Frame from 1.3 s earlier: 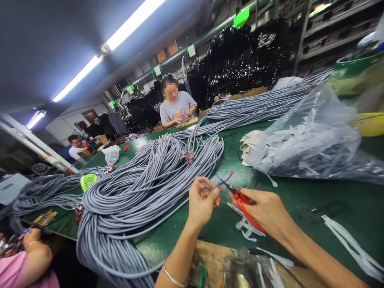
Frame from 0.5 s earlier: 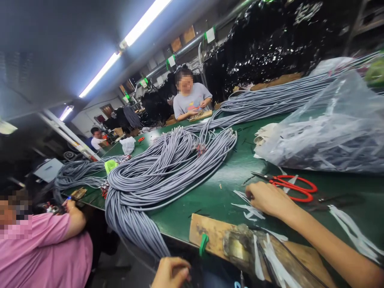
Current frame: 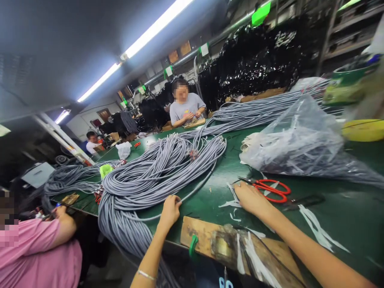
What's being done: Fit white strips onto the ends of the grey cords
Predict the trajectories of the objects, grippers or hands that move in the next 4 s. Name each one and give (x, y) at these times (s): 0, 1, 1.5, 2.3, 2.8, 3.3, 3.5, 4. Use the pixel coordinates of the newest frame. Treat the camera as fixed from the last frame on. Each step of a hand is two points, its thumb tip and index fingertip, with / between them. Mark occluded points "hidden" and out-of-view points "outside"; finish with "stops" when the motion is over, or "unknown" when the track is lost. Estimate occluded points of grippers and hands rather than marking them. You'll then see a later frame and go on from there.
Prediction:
grey cord: (181, 201) (229, 181) (229, 180) (227, 181) (223, 178) (222, 177) (219, 173) (223, 175)
thin dark pick tool: hidden (249, 168) (253, 176) hidden hidden hidden hidden hidden
left hand: (176, 204)/(180, 204) (227, 183)/(233, 183) (230, 181)/(238, 181) (229, 180)/(236, 180) (224, 178)/(229, 176) (220, 176)/(227, 177) (218, 171)/(223, 173) (226, 173)/(231, 177)
right hand: (231, 198)/(231, 190) (235, 163)/(239, 178) (230, 169)/(234, 179) (238, 165)/(240, 172) (234, 175)/(229, 181) (226, 184)/(222, 191) (226, 182)/(222, 188) (230, 173)/(228, 182)

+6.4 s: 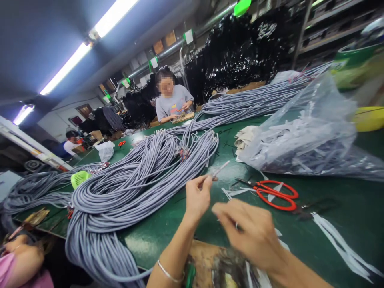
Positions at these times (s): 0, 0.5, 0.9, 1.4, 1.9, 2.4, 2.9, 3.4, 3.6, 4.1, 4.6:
grey cord: (211, 178) (222, 185) (205, 174) (220, 184) (220, 186) (225, 186) (225, 184) (222, 184) (228, 188) (217, 182) (215, 187)
thin dark pick tool: hidden (244, 181) (244, 182) (245, 183) (245, 184) (247, 183) (246, 194) hidden hidden hidden hidden
left hand: (212, 174)/(220, 182) (222, 180)/(227, 197) (214, 171)/(213, 185) (223, 179)/(219, 194) (222, 182)/(218, 195) (225, 181)/(220, 198) (232, 182)/(224, 195) (233, 185)/(218, 192) (238, 189)/(224, 196) (227, 183)/(215, 191) (217, 188)/(220, 193)
right hand: (222, 207)/(216, 214) (233, 184)/(228, 191) (219, 214)/(214, 222) (230, 184)/(226, 194) (225, 186)/(223, 200) (228, 194)/(226, 205) (227, 182)/(231, 183) (237, 175)/(239, 178) (231, 177)/(235, 182) (232, 185)/(227, 193) (228, 200)/(223, 206)

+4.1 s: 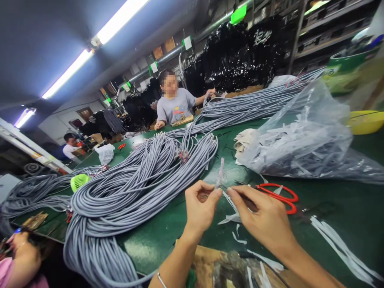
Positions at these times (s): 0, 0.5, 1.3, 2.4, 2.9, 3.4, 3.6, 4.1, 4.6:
grey cord: (217, 186) (216, 191) (220, 190) (225, 190) (225, 191) (210, 196) (213, 187) (216, 188) (222, 190)
left hand: (227, 186)/(216, 194) (217, 192)/(221, 197) (212, 190)/(220, 199) (234, 192)/(229, 198) (231, 189)/(225, 194) (201, 170)/(202, 183) (226, 184)/(215, 183) (221, 184)/(223, 197) (226, 188)/(227, 191)
right hand: (232, 189)/(228, 197) (229, 203)/(224, 210) (233, 189)/(231, 193) (229, 189)/(230, 175) (226, 193)/(234, 188) (226, 192)/(237, 194) (246, 180)/(261, 181) (235, 189)/(230, 195) (236, 189)/(233, 196)

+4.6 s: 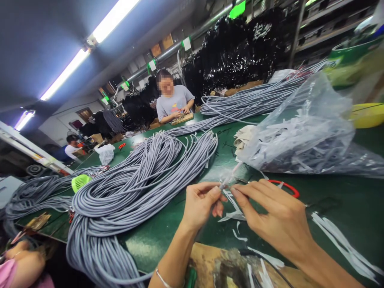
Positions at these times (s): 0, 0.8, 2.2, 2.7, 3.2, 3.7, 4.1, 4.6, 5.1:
grey cord: (220, 188) (201, 176) (213, 187) (219, 190) (224, 191) (227, 196) (227, 191) (193, 172) (219, 185)
thin dark pick tool: hidden hidden hidden hidden hidden (263, 176) (266, 191) (254, 248) (237, 184)
left hand: (224, 186)/(226, 189) (200, 169)/(203, 176) (207, 187)/(216, 188) (213, 189)/(221, 193) (222, 193)/(230, 192) (240, 196)/(210, 207) (237, 193)/(209, 201) (203, 172)/(201, 174) (226, 186)/(223, 180)
right hand: (234, 187)/(232, 193) (214, 220)/(230, 229) (237, 188)/(231, 191) (232, 190)/(227, 194) (234, 186)/(234, 197) (265, 164)/(261, 179) (226, 187)/(235, 175) (220, 217)/(220, 216) (237, 192)/(230, 193)

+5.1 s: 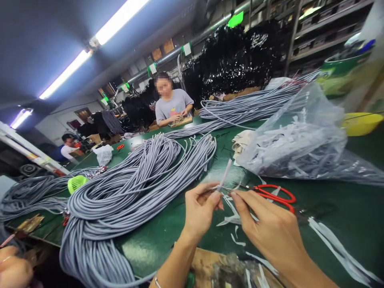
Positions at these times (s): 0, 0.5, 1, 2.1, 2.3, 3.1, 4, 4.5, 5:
grey cord: (218, 189) (226, 195) (225, 198) (233, 200) (227, 198) (225, 194) (219, 208) (221, 193) (227, 196)
thin dark pick tool: (236, 188) (241, 188) hidden hidden hidden hidden (246, 212) hidden hidden
left hand: (226, 190)/(223, 184) (235, 197)/(230, 192) (231, 200)/(234, 198) (243, 206)/(228, 209) (238, 203)/(211, 207) (233, 196)/(205, 209) (224, 190)/(222, 197) (230, 195)/(222, 189) (236, 199)/(229, 194)
right hand: (236, 196)/(229, 197) (236, 193)/(231, 204) (245, 187)/(241, 197) (256, 178)/(249, 189) (288, 161)/(268, 176) (236, 176)/(243, 187) (233, 196)/(225, 200) (244, 196)/(234, 196) (239, 193)/(234, 195)

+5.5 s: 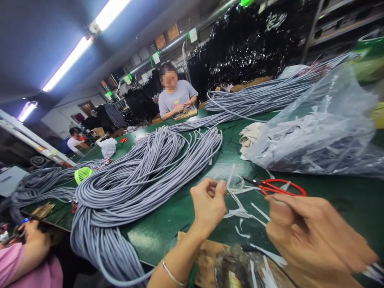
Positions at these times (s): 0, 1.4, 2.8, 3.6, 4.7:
left hand: (228, 179)/(224, 192) (234, 184)/(210, 193) (234, 184)/(238, 183) (228, 188)/(237, 189) (236, 191)/(235, 187)
right hand: (259, 196)/(251, 195) (226, 189)/(233, 203) (244, 185)/(240, 189) (241, 185)/(238, 189) (233, 191)/(234, 200)

